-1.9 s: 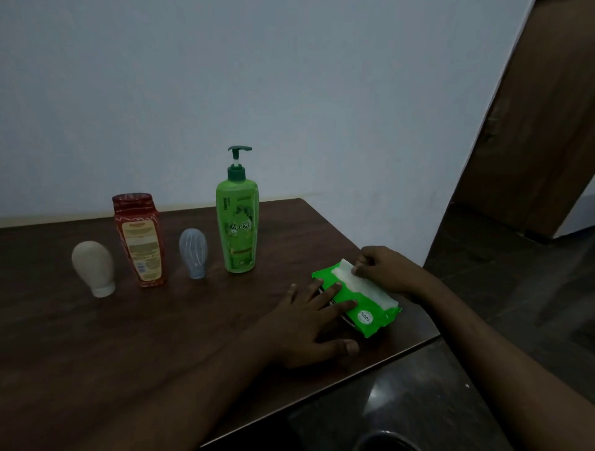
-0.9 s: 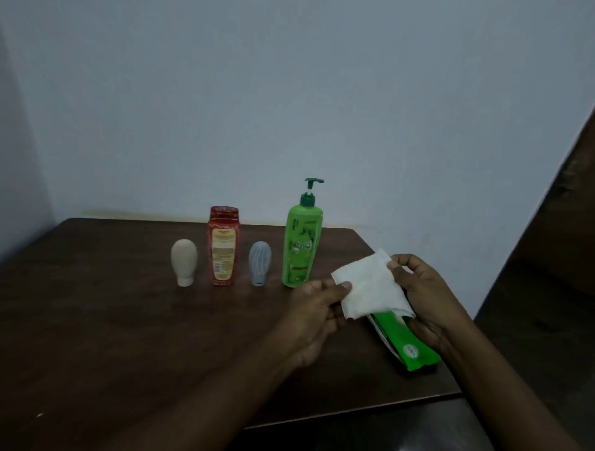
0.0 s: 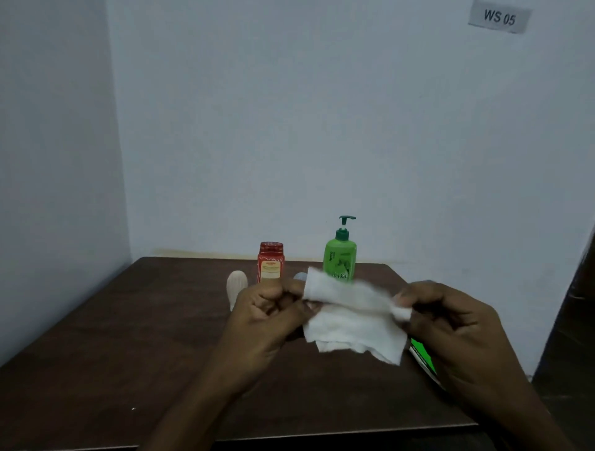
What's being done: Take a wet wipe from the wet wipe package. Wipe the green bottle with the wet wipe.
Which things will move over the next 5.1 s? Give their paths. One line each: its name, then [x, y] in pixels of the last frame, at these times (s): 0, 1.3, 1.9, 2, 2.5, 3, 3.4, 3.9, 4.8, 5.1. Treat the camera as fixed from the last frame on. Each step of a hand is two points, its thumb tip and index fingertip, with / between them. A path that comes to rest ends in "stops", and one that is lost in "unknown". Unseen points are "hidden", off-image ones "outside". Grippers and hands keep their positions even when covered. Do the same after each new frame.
white wet wipe: [355, 318] [356, 347] [367, 346] [374, 346] [323, 326] [264, 343] [265, 337] [257, 339] [256, 342] [319, 327]
green pump bottle: [339, 265] [341, 271] [320, 285] [313, 303] [297, 354] [298, 351] [299, 354] [297, 355] stops
left hand: [316, 303]/[321, 297] [354, 235]/[331, 192] [313, 259]/[277, 211] [293, 278]/[253, 237] [263, 377]/[220, 325] [257, 382]/[219, 328] [258, 383]/[221, 328] [250, 377]/[212, 326] [254, 385]/[216, 328] [255, 384]/[217, 328]
right hand: [398, 316]/[399, 311] [360, 345]/[354, 334] [376, 344]/[365, 332] [382, 345]/[377, 331] [327, 339]/[315, 328] [281, 388]/[267, 345] [279, 371]/[267, 334] [271, 388]/[259, 351] [266, 371]/[259, 336] [320, 345]/[315, 319]

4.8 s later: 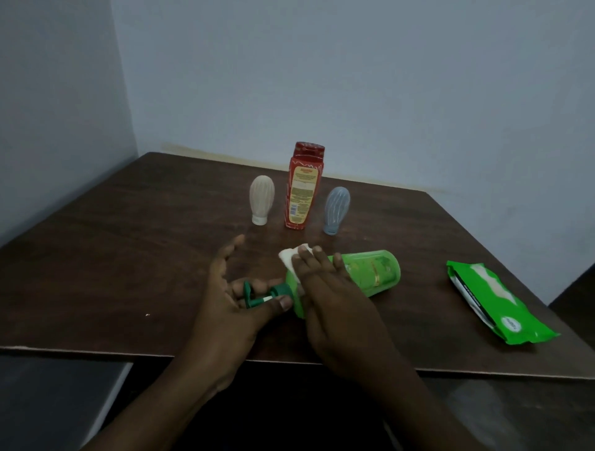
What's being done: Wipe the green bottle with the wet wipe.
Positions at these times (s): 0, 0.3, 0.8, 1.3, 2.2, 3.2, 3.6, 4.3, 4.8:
white wet wipe: [293, 258] [367, 249] [377, 247] [382, 248] [353, 247] [361, 265] [374, 253] [342, 276] [367, 272]
left hand: [289, 304]/[244, 236] [289, 303]/[245, 236] [291, 303]/[247, 237] [285, 302]/[248, 238] [286, 294]/[248, 240] [287, 289]/[243, 235] [287, 295]/[243, 235] [288, 300]/[248, 239] [289, 302]/[250, 240]
right hand: [303, 291]/[294, 251] [366, 270]/[359, 240] [386, 268]/[381, 241] [387, 267]/[384, 241] [366, 278]/[358, 241] [352, 306]/[350, 266] [372, 287]/[373, 253] [353, 311]/[353, 275] [360, 300]/[366, 266]

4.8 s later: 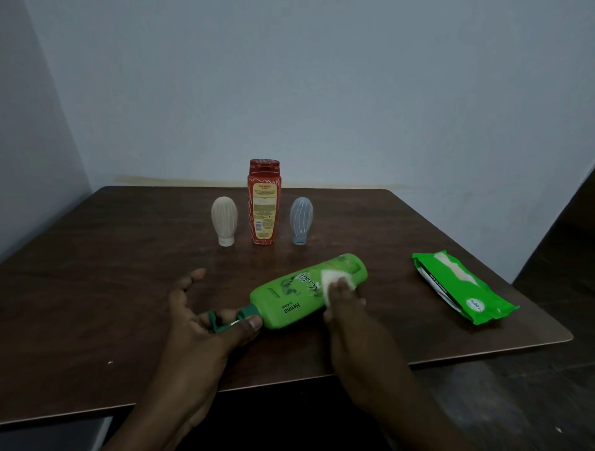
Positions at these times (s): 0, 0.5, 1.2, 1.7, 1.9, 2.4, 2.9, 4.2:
white wet wipe: [334, 281] [316, 264] [261, 302] [266, 305] [256, 299] [272, 290] [290, 285] [276, 282]
right hand: [331, 310]/[333, 275] [333, 289]/[326, 257] [288, 360]/[262, 302] [282, 343]/[264, 300] [274, 331]/[256, 290] [295, 320]/[274, 285] [300, 321]/[283, 287] [294, 300]/[279, 273]

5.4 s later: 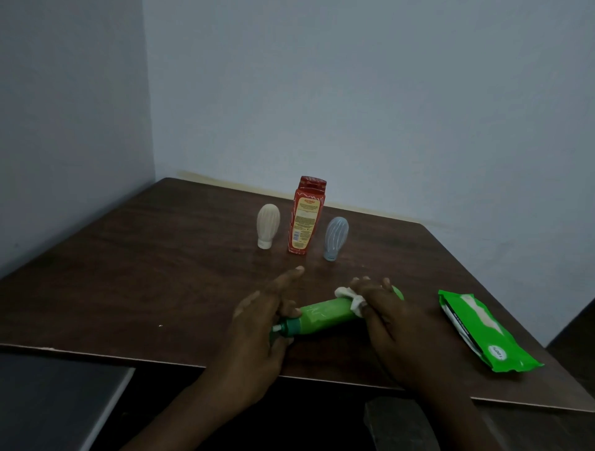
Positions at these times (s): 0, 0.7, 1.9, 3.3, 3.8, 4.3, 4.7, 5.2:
white wet wipe: [351, 299] [363, 305] [354, 285] [347, 287] [302, 311] [298, 304] [289, 306] [300, 299]
green pump bottle: [341, 311] [344, 327] [335, 311] [333, 312] [339, 314] [334, 313] [339, 312] [335, 313]
left hand: [288, 336]/[298, 269] [302, 339]/[274, 256] [296, 342]/[259, 261] [297, 346]/[289, 322] [294, 338]/[288, 313] [294, 338]/[288, 313] [294, 350]/[288, 326] [296, 345]/[287, 321]
right hand: [363, 305]/[346, 279] [371, 335]/[363, 302] [348, 302]/[339, 276] [347, 305]/[334, 281] [310, 356]/[300, 322] [313, 346]/[300, 315] [309, 321]/[297, 296] [311, 317]/[297, 294]

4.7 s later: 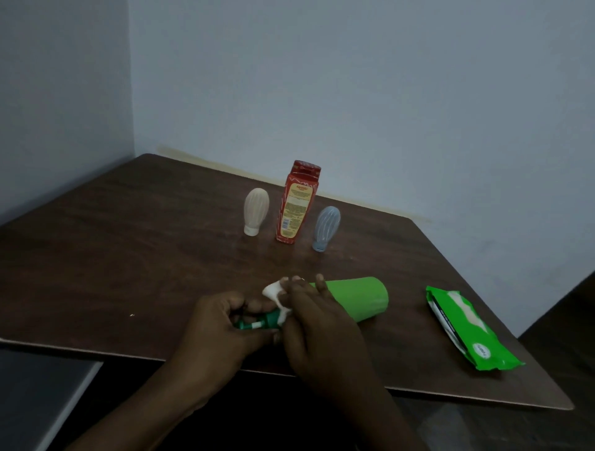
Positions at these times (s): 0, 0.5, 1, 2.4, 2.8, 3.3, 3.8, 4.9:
white wet wipe: [276, 296] [289, 289] [282, 292] [375, 279] [363, 277] [378, 284] [376, 279] [292, 301]
left hand: [280, 342]/[275, 317] [282, 337]/[273, 311] [280, 334]/[274, 309] [283, 326]/[279, 299] [284, 325]/[280, 298] [282, 322]/[278, 298] [291, 332]/[280, 301] [281, 323]/[277, 302]
right hand: [297, 312]/[285, 286] [299, 308]/[286, 284] [296, 310]/[284, 283] [386, 305]/[376, 270] [380, 307]/[373, 275] [397, 311]/[388, 278] [394, 303]/[377, 272] [312, 345]/[292, 304]

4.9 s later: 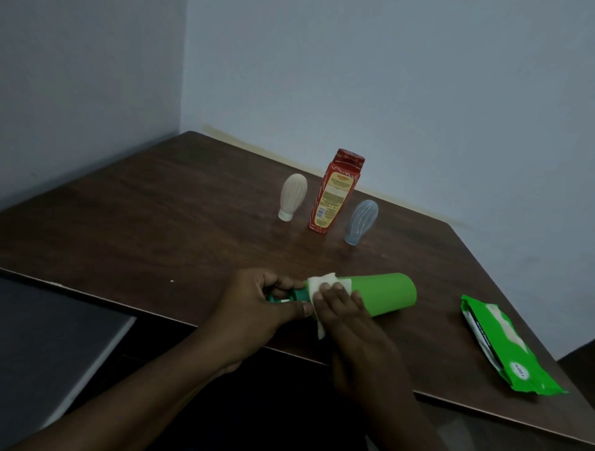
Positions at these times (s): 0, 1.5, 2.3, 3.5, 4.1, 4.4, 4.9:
white wet wipe: [323, 289] [398, 281] [376, 275] [466, 244] [453, 236] [440, 232] [382, 243]
green pump bottle: [355, 296] [364, 306] [379, 295] [423, 273] [394, 274] [384, 273] [383, 277]
left hand: [310, 309]/[308, 288] [312, 334]/[312, 308] [334, 297]/[319, 227] [486, 220]/[475, 177] [448, 197]/[429, 201] [425, 196]/[397, 199] [442, 203]/[406, 195]
right hand: [339, 335]/[323, 292] [400, 290]/[385, 274] [386, 289]/[381, 254] [472, 236]/[468, 219] [470, 240]/[452, 228] [449, 235]/[437, 222] [368, 280]/[370, 256]

